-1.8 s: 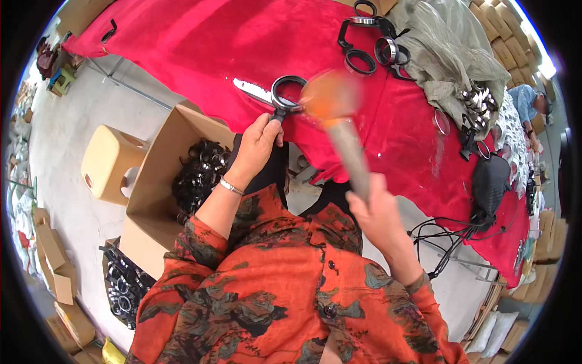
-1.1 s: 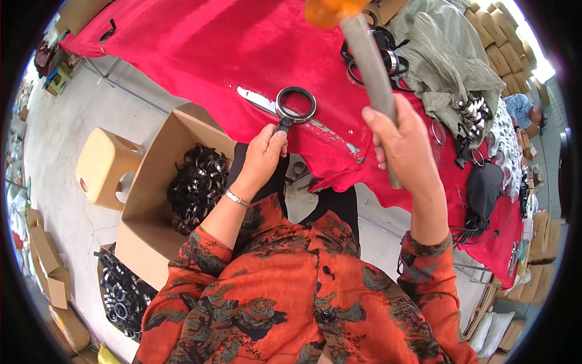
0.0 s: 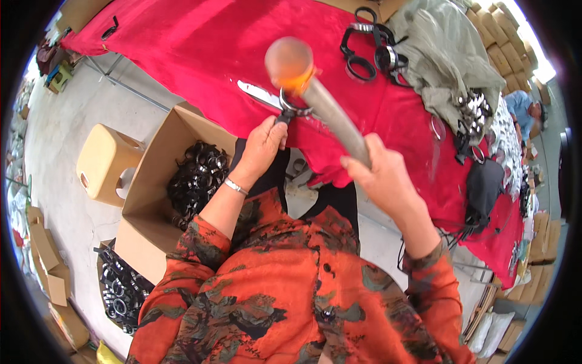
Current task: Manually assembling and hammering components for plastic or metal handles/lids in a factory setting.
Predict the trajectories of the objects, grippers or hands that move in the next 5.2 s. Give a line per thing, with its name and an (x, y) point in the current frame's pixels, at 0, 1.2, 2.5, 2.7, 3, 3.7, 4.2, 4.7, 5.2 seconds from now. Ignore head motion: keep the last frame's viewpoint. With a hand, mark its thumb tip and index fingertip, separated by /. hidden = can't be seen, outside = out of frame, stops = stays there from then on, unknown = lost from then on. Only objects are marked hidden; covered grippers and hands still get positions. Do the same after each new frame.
orange mallet with wooden handle: (316, 98) (350, 98) (376, 148) (376, 145) (374, 131) (345, 93) (332, 49) (371, 44) (341, 108)
black ring holder with metal band: (359, 66) (359, 66) (346, 67) (336, 61) (303, 87) (282, 96) stops
left hand: (284, 123)/(283, 136) (277, 127)/(278, 139) (320, 65)/(320, 58) (297, 81)/(300, 69) (277, 108)/(270, 118) (268, 121)/(267, 133) (272, 120)/(269, 133) (274, 120)/(269, 132) (273, 118)/(272, 130)
right hand: (348, 160)/(366, 152) (361, 155)/(375, 157) (378, 198)/(385, 200) (377, 196)/(384, 197) (374, 194)/(378, 194) (349, 181)/(365, 164) (335, 108)/(361, 106) (368, 94)/(376, 106) (346, 166)/(357, 175)

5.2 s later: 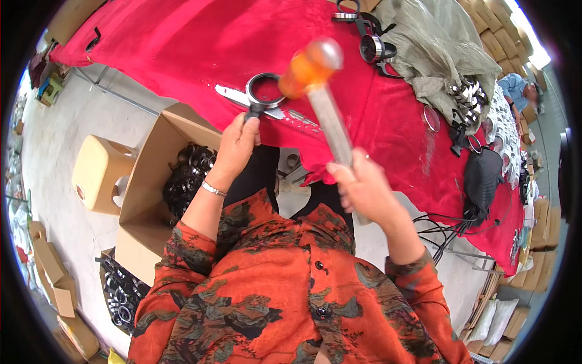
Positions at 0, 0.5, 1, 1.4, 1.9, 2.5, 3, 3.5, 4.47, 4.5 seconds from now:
orange mallet with wooden handle: (324, 105) (326, 106) (299, 90) (241, 100) (343, 81) (379, 121) (380, 127) (378, 117) (334, 135) (334, 134)
black ring holder with metal band: (265, 93) (262, 94) (259, 94) (266, 92) (258, 104) hidden hidden hidden hidden hidden
black ring holder with metal band: (371, 48) (371, 48) (371, 48) (371, 48) (371, 48) (371, 48) (363, 44) (315, 80) (241, 89) (241, 87)
left hand: (255, 119)/(257, 132) (252, 119)/(251, 133) (254, 119)/(252, 132) (257, 122)/(256, 129) (241, 131)/(246, 140) (333, 75)/(332, 77) (381, 73)/(380, 73) (279, 66)/(277, 70) (247, 125)/(255, 123) (244, 121)/(252, 119)
right hand: (332, 165)/(345, 174) (336, 169)/(342, 176) (321, 168)/(341, 158) (288, 159)/(311, 149) (355, 131)/(364, 141) (403, 164)/(420, 156) (401, 163)/(419, 154) (402, 157)/(418, 156) (334, 194)/(335, 194) (336, 193)/(337, 194)

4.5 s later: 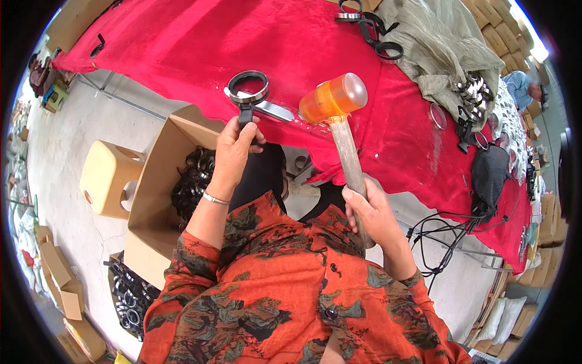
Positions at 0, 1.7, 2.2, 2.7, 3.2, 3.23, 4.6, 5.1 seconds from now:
orange mallet with wooden handle: (342, 134) (309, 37) (361, 63) (336, 115) (334, 123) (330, 122) (299, 47) (355, 79)
black ring holder with metal band: (248, 89) (274, 101) (275, 100) (274, 97) (273, 97) (271, 98) (282, 101) (282, 100)
left hand: (252, 124)/(260, 121) (261, 128)/(265, 146) (258, 125)/(266, 142) (259, 122)/(266, 140) (259, 123)/(266, 141) (258, 123)/(266, 142) (268, 127)/(272, 146) (268, 128)/(273, 144)
right hand: (345, 193)/(346, 194) (340, 97)/(355, 110) (365, 128)/(370, 143) (341, 165)/(343, 176) (350, 180)/(358, 189) (349, 180)/(358, 188) (324, 106)/(342, 114) (363, 138)/(362, 152)

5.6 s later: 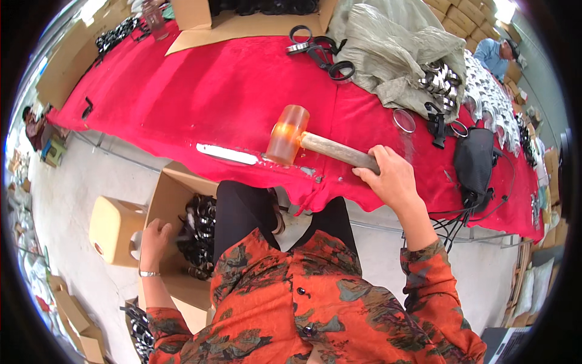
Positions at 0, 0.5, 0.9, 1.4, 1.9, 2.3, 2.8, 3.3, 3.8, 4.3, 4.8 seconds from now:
orange mallet with wooden handle: (320, 146) (349, 132) (346, 132) (352, 129) (317, 156) (321, 157) (298, 159) (227, 159) (268, 115) (276, 120) (284, 99)
black ring holder with metal band: (341, 71) (341, 71) (337, 69) (267, 109) (232, 105) (231, 146) (238, 141) (244, 140) (239, 150) (236, 148) (234, 149)
left hand: (168, 222)/(166, 228) (303, 62)/(300, 68) (313, 56)/(308, 58) (234, 118)/(232, 107) (233, 138)/(229, 133) (219, 174)/(230, 177) (227, 164)/(236, 175) (232, 165)/(239, 178) (227, 174)/(235, 185) stops
right hand: (359, 169)/(375, 159) (383, 158)/(396, 147) (383, 160)/(396, 148) (385, 156)/(397, 145) (334, 202)/(330, 205) (332, 203)/(328, 209) (316, 213)/(326, 197) (275, 196)/(278, 171) (295, 154)/(313, 161) (302, 175)/(310, 179) (305, 175)/(312, 173)

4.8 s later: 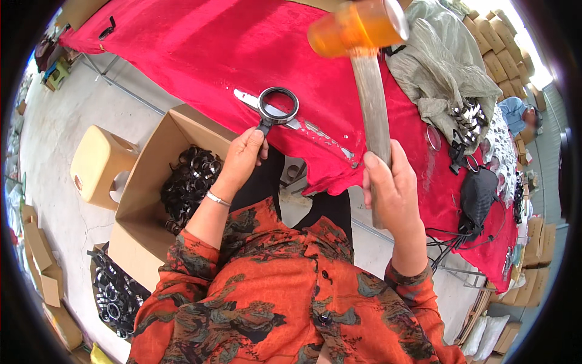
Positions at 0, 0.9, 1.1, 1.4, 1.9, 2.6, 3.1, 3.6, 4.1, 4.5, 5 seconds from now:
orange mallet with wooden handle: (367, 77) (360, 117) (354, 118) (338, 116) (322, 96) (385, 139) (383, 141) (387, 134) (360, 126) (354, 146) (273, 116)
black ring holder with metal band: (361, 35) (361, 35) (361, 35) (361, 35) (361, 35) (361, 35) (354, 33) (302, 84) (285, 108) (285, 108) (294, 107)
black ring holder with metal band: (365, 25) (365, 25) (365, 25) (365, 25) (365, 25) (365, 25) (365, 25) (387, 47) (381, 59) stops
left hand: (259, 130)/(264, 146) (266, 128)/(272, 145) (262, 129)/(267, 147) (260, 128)/(265, 146) (246, 132)/(252, 148) (303, 56)/(302, 65) (382, 56)/(377, 47) (268, 79)/(267, 78) (265, 133)/(268, 144) (267, 132)/(270, 147) (277, 133)/(280, 145)
right hand: (366, 156)/(366, 156) (357, 180)/(367, 179) (363, 172)/(361, 182) (347, 165)/(353, 175) (341, 139)/(354, 140) (411, 174)/(426, 167) (409, 174)/(424, 166) (411, 171)/(425, 162) (375, 191)/(364, 190) (364, 206)/(366, 199) (318, 166)/(327, 154)

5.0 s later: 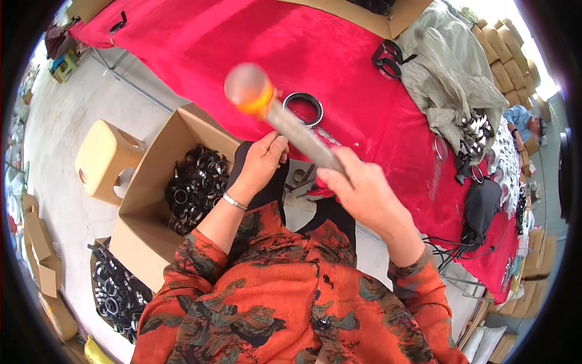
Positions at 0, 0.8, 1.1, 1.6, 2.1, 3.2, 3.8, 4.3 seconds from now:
orange mallet with wooden handle: (282, 121) (346, 93) (388, 71) (360, 125) (369, 124) (323, 99) (321, 104) (410, 142)
black ring holder with metal band: (302, 111) (303, 113) (297, 112) (296, 110) hidden (297, 112) (296, 114) (224, 123)
right hand: (326, 173)/(334, 161) (351, 148)/(357, 159) (388, 142)/(385, 156) (360, 180)/(363, 192) (377, 181)/(380, 193) (345, 148)/(357, 153) (360, 177)/(371, 170) (406, 193)/(405, 197)

